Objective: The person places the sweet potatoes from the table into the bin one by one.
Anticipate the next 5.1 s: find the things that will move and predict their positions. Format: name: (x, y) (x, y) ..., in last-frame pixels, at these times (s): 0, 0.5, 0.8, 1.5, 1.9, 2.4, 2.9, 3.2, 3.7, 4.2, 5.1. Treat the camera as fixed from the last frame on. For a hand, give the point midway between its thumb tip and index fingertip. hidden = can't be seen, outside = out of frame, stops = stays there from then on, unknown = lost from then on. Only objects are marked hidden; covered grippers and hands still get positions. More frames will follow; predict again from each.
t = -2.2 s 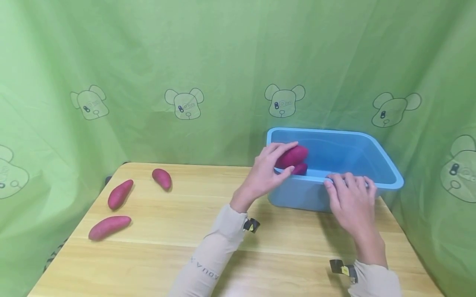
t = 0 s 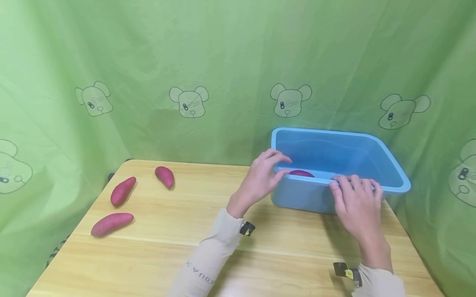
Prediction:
left hand: (301, 167) (285, 169) (275, 171) (254, 171) (243, 169) (230, 166) (214, 165) (206, 166) (192, 167) (186, 167) (182, 169)

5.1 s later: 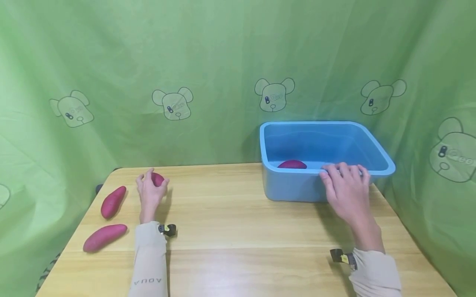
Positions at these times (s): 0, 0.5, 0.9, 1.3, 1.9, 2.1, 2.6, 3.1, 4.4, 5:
purple sweet potato: (155, 180) (155, 180) (156, 180) (156, 180) (155, 181) (155, 181) (154, 179) (156, 176) (158, 170) (164, 165)
left hand: (172, 173) (175, 175) (174, 177) (171, 180) (168, 179) (167, 179) (167, 177) (168, 175) (171, 168) (177, 164)

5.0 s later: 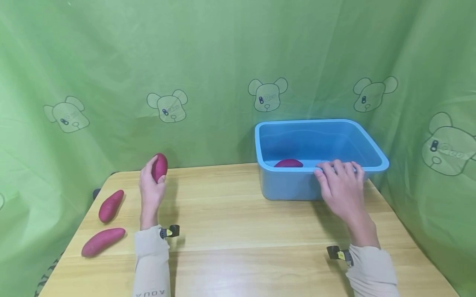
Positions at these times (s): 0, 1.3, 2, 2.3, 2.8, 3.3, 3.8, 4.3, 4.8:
purple sweet potato: (159, 167) (171, 160) (180, 158) (184, 157) (193, 156) (203, 155) (211, 155) (219, 155) (228, 154)
left hand: (173, 166) (185, 160) (195, 157) (199, 157) (208, 156) (219, 155) (226, 155) (234, 155) (243, 154)

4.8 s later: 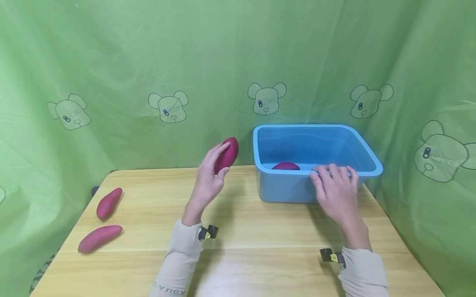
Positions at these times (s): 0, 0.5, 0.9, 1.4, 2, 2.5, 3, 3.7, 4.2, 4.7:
purple sweet potato: (226, 155) (236, 155) (247, 154) (261, 156) (273, 158) hidden hidden hidden hidden hidden
left hand: (240, 155) (250, 155) (260, 155) (273, 157) (284, 157) (289, 162) (281, 164) (266, 165) (252, 162) (236, 159)

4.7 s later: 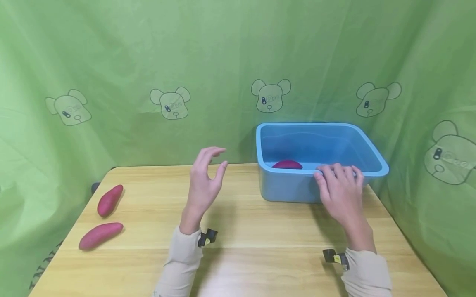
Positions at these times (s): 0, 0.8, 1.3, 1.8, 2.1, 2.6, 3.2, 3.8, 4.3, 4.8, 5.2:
left hand: (238, 156) (204, 150) (192, 150) (181, 151) (173, 153) (161, 156) (153, 160) (155, 160) (150, 163) (143, 171) (139, 187)

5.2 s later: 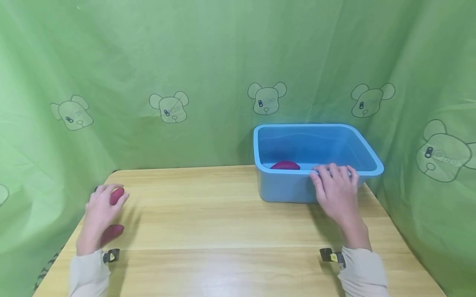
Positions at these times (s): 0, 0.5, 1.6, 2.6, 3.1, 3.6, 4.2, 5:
long purple sweet potato: (103, 237) (103, 237) (103, 237) (106, 231) (108, 224) (113, 216) (115, 208) (118, 194)
left hand: (139, 188) (132, 204) (127, 226) (128, 229) (131, 221) (134, 213) (137, 204) (138, 191)

